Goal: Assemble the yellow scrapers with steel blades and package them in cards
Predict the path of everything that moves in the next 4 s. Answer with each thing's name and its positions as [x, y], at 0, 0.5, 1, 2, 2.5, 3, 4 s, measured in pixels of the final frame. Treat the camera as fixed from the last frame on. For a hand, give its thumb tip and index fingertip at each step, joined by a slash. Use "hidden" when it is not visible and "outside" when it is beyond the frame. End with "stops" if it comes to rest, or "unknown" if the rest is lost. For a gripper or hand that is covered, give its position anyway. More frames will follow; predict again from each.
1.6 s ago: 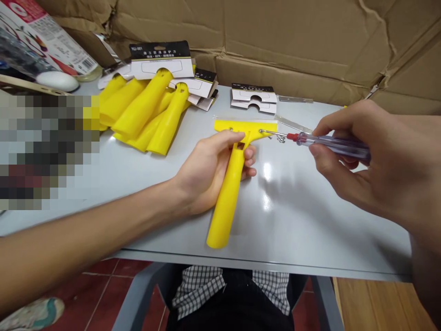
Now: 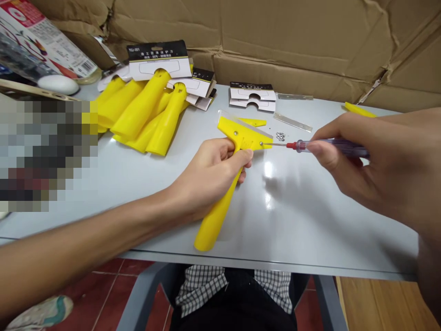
left hand: [262, 154]/[248, 168] [259, 154]/[248, 168] [260, 154]/[248, 168] [258, 154]/[247, 169] [257, 155]/[246, 170] [262, 152]/[255, 166] [268, 158]/[253, 160]
right hand: [317, 146]/[320, 150] [318, 156]/[317, 143] [316, 158]/[320, 137] [313, 152]/[319, 147] [314, 155]/[318, 146] [314, 136]/[325, 147] [310, 143]/[316, 152]

